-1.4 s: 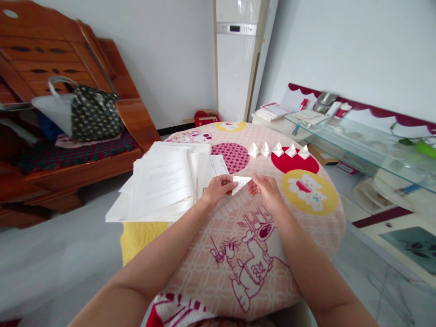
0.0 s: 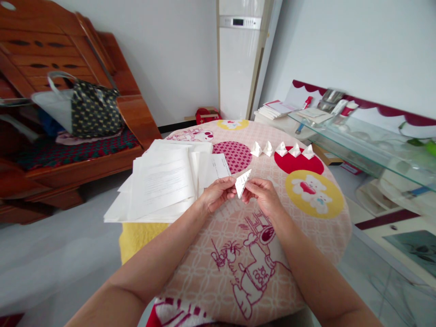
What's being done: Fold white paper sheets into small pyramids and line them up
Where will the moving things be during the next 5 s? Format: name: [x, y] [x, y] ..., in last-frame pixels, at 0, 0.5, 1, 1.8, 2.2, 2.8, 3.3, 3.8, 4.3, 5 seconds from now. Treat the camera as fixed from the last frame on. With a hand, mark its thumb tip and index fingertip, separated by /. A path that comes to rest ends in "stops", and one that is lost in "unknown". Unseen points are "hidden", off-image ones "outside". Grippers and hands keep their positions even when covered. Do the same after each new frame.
small folded white paper: [242, 183] [245, 186] [244, 187] [242, 190] [241, 192] [240, 197] [241, 194] [241, 191] [240, 188] [238, 189]
left hand: [240, 180]/[236, 186] [243, 181]/[240, 189] [243, 181]/[241, 189] [243, 184]/[243, 188] [243, 185]/[241, 190] [242, 190]/[238, 197] [245, 189]/[242, 194] [242, 188]/[239, 193] [242, 186]/[238, 190] [241, 178]/[232, 192]
right hand: [245, 183]/[243, 191] [243, 186]/[243, 189] [245, 191]/[239, 193] [246, 189]/[243, 193] [246, 190]/[241, 192] [244, 191]/[244, 196] [243, 189]/[246, 196] [240, 190]/[243, 196] [240, 193]/[244, 200] [235, 194]/[242, 203]

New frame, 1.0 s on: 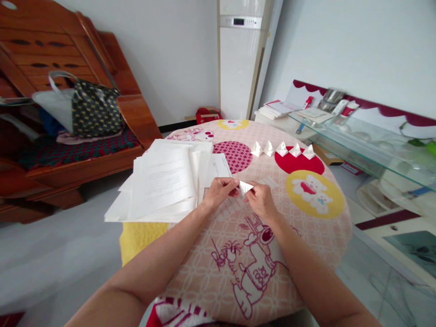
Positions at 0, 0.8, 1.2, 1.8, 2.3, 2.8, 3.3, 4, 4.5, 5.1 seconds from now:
small folded white paper: [245, 187] [243, 190] [241, 192] [241, 197] [242, 194] [241, 191] [240, 187] [238, 189] [239, 189] [242, 183]
left hand: [243, 180]/[242, 189] [244, 184]/[243, 188] [244, 185]/[241, 190] [242, 190]/[238, 197] [245, 189]/[243, 194] [242, 188]/[239, 193] [242, 185]/[238, 190] [241, 178]/[233, 192] [242, 182]/[234, 191] [240, 183]/[232, 192]
right hand: [245, 191]/[239, 192] [246, 189]/[244, 193] [246, 190]/[242, 192] [245, 191]/[245, 196] [243, 189]/[247, 196] [241, 189]/[244, 196] [240, 193]/[245, 199] [236, 194]/[242, 202] [236, 194]/[240, 201] [239, 191]/[243, 197]

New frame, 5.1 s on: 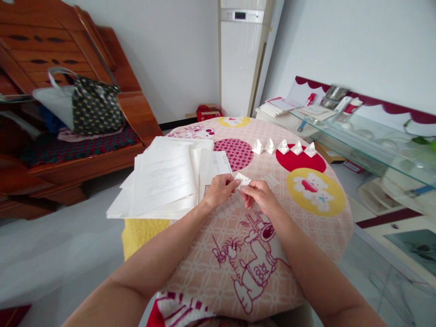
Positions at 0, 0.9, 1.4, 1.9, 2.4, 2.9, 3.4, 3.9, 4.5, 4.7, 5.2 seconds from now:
small folded white paper: [243, 181] [244, 185] [241, 187] [241, 187] [243, 196] stops
left hand: [241, 180]/[233, 189] [246, 182]/[238, 191] [243, 180]/[236, 189] [242, 182]/[236, 188] [243, 195]/[243, 192] [238, 204]/[242, 198] [238, 197]/[240, 201] [236, 192]/[234, 198] [235, 192]/[232, 194] stops
right hand: [240, 188]/[244, 195] [247, 181]/[249, 193] [241, 190]/[246, 199] [240, 193]/[246, 200] [246, 194]/[252, 201] [251, 202]/[246, 201] [248, 198]/[250, 206] [246, 195]/[250, 199] [249, 195]/[250, 198] [248, 195]/[250, 198] [244, 195]/[249, 196]

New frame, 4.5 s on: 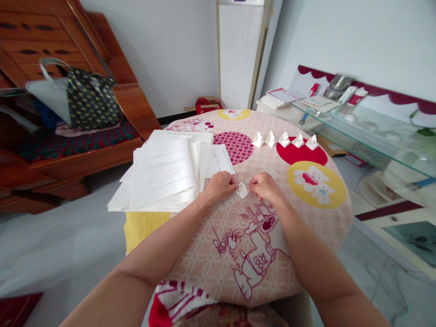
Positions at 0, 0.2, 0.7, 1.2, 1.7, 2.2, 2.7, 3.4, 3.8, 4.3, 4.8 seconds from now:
small folded white paper: [243, 190] [242, 190] [241, 190] [243, 190] [243, 190] [243, 190] [244, 180] [246, 182] [246, 178] [247, 181] [244, 192]
left hand: [235, 185]/[232, 188] [236, 186]/[231, 189] [235, 187]/[232, 188] [235, 186]/[233, 188] [238, 188]/[233, 188] [239, 187]/[238, 185] [245, 178]/[237, 178] [247, 181]/[240, 180] [247, 177]/[241, 179] [239, 183]/[243, 182] [236, 194]/[238, 196]
right hand: [249, 188]/[250, 191] [248, 189]/[250, 191] [243, 189]/[249, 189] [252, 189]/[251, 188] [246, 189]/[250, 188] [248, 190]/[250, 188] [248, 182]/[249, 183] [251, 178]/[251, 184] [246, 180]/[247, 183] [249, 183]/[252, 190] [247, 198]/[245, 200]

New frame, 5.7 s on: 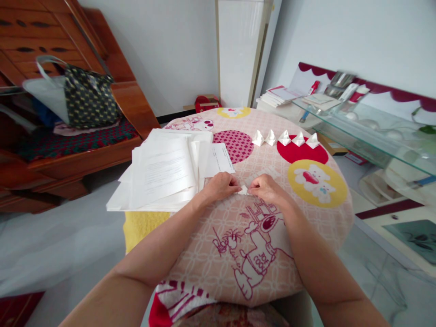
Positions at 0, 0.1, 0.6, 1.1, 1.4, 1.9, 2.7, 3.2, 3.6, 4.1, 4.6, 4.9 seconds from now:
small folded white paper: [244, 190] [244, 190] [244, 190] [244, 189] [245, 189] [246, 190] [247, 190] [245, 188] [248, 183] [249, 182] [247, 181] [246, 180]
left hand: [239, 188]/[235, 193] [239, 188]/[234, 193] [238, 188]/[234, 191] [238, 188]/[233, 191] [240, 188]/[234, 189] [241, 189]/[235, 188] [241, 189]/[241, 187] [251, 189]/[244, 187] [247, 188]/[242, 191] [250, 186]/[240, 191] [251, 187]/[237, 190] [249, 184]/[235, 188]

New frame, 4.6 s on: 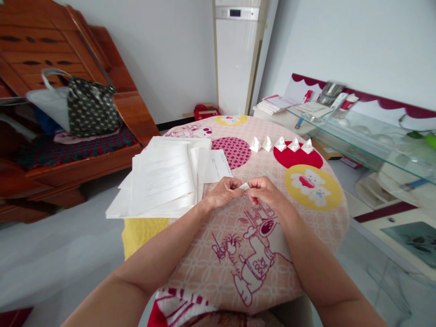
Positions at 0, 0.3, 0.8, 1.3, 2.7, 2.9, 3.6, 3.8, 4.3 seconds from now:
left hand: [249, 192]/[236, 195] [247, 189]/[234, 193] [245, 188]/[236, 194] [245, 189]/[238, 194] [242, 177]/[238, 184] [240, 174]/[236, 183] [246, 184]/[244, 180] [244, 189]/[245, 182] [240, 188]/[240, 190]
right hand: [246, 193]/[250, 197] [248, 192]/[252, 195] [244, 190]/[251, 197] [247, 191]/[255, 198] [239, 190]/[247, 193] [243, 184]/[241, 185] [247, 183]/[244, 182] [247, 184]/[245, 185] [246, 189]/[243, 191]

